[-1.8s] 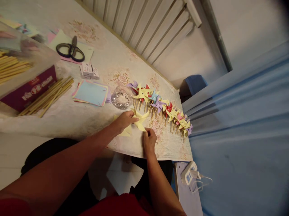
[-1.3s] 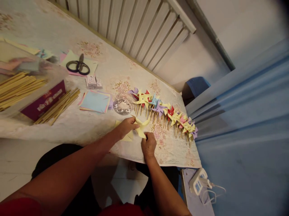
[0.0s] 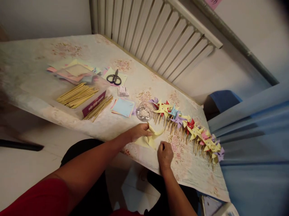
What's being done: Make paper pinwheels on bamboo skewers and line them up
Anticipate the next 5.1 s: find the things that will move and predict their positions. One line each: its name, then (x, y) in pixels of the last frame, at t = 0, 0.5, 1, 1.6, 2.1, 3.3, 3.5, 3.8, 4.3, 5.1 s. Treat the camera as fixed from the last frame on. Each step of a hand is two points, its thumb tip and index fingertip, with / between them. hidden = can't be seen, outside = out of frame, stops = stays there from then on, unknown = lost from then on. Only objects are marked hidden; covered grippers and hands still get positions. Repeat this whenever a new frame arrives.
yellow paper pinwheel: (153, 134) (152, 126) (149, 123) (149, 122) (149, 122) (132, 133) (131, 133) (131, 132) (132, 133) (138, 138)
bamboo skewer: hidden hidden hidden hidden (66, 150) (170, 157) (170, 158) (170, 159) (173, 160) (174, 161)
left hand: (154, 136)/(154, 132) (151, 128)/(152, 125) (148, 122)/(147, 120) (149, 121)/(148, 121) (149, 125)/(151, 122) (134, 133)/(134, 128) (133, 133)/(133, 128) (133, 132)/(132, 128) (134, 132)/(134, 127) (140, 140)/(138, 135)
right hand: (163, 144)/(160, 143) (167, 147)/(166, 146) (100, 124)/(98, 124) (94, 119)/(96, 121) (72, 142)/(77, 146) (172, 157)/(169, 158) (172, 158)/(169, 161) (172, 160)/(169, 161) (173, 159)/(171, 161) (175, 158)/(173, 160)

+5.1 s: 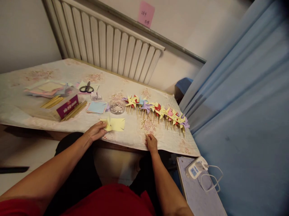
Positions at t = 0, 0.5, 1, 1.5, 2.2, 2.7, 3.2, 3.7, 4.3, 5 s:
yellow paper pinwheel: (107, 124) (121, 134) (123, 138) stops
bamboo skewer: (146, 138) (142, 134) (140, 136) (141, 140) (141, 143) (141, 144) (142, 145) stops
left hand: (110, 125)/(108, 122) (122, 135)/(123, 134) (124, 137)/(124, 136) stops
right hand: (146, 135)/(146, 138) (142, 135)/(142, 132) (140, 136)/(139, 131) (141, 137)/(140, 136) (141, 137)/(141, 138) (142, 136)/(141, 138) (142, 139)/(142, 136) (142, 138)/(140, 135) (142, 139)/(141, 137) (143, 138)/(141, 138)

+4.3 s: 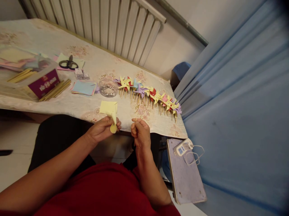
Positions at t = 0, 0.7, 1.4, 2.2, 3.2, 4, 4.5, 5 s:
bamboo skewer: (135, 128) (135, 129) (135, 127) (138, 117) hidden (138, 121) (138, 123) (139, 124)
right hand: (135, 122)/(134, 120) (135, 121)/(134, 121) (140, 118)/(139, 119) (145, 117)/(146, 119) (143, 122)/(142, 121) (137, 120)/(137, 117) stops

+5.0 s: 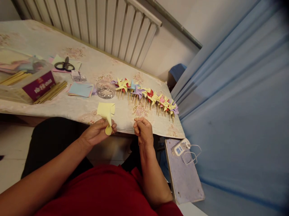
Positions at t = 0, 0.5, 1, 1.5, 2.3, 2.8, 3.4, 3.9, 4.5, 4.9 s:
yellow paper pinwheel: (109, 122) (109, 122) (121, 121) (122, 122) (119, 125) stops
bamboo skewer: (137, 125) (137, 126) (134, 131) (130, 136) (127, 137) hidden hidden hidden hidden hidden
left hand: (110, 123)/(109, 123) (110, 123)/(110, 122) (123, 120)/(122, 121) (126, 120)/(125, 123) (124, 123)/(120, 123) stops
right hand: (137, 121)/(136, 120) (137, 122)/(136, 120) (132, 122)/(131, 119) (129, 124)/(130, 123) (124, 125)/(125, 126) stops

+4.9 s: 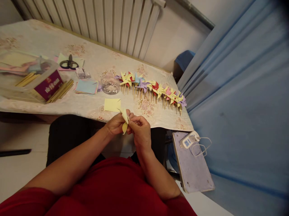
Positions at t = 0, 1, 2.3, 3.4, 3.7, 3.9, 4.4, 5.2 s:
yellow paper pinwheel: (125, 119) (127, 120) (130, 110) (130, 111) (131, 111) (131, 111) (135, 108) (146, 107)
bamboo skewer: hidden hidden (133, 124) (133, 125) (133, 125) (133, 125) (137, 123) (144, 119)
left hand: (129, 119)/(126, 118) (131, 119)/(128, 120) (133, 110)/(130, 110) (130, 111)/(128, 110) (130, 111)/(126, 107) (130, 112)/(127, 107) (132, 99)/(130, 105) (136, 111)/(136, 113)
right hand: (128, 120)/(131, 122) (129, 121)/(131, 122) (134, 127)/(134, 128) (133, 128)/(133, 129) (132, 128)/(133, 129) (132, 128)/(133, 129) (136, 125)/(136, 126) (144, 120)/(144, 122)

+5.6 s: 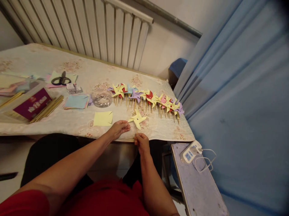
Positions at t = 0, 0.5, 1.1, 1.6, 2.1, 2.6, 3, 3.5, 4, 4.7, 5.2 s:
yellow paper pinwheel: (137, 119) (136, 119) (136, 120) (137, 119) (137, 119) (137, 119) (137, 120) (136, 119) (134, 120) (134, 120) (131, 121)
left hand: (128, 125)/(127, 123) (129, 123)/(127, 124) (129, 122)/(127, 123) (134, 130)/(131, 132) (137, 127)/(134, 132) (135, 126)/(134, 131) (135, 126)/(134, 131) (126, 123)/(125, 126) (126, 123)/(126, 125) (125, 124)/(125, 125) (120, 122)/(121, 127)

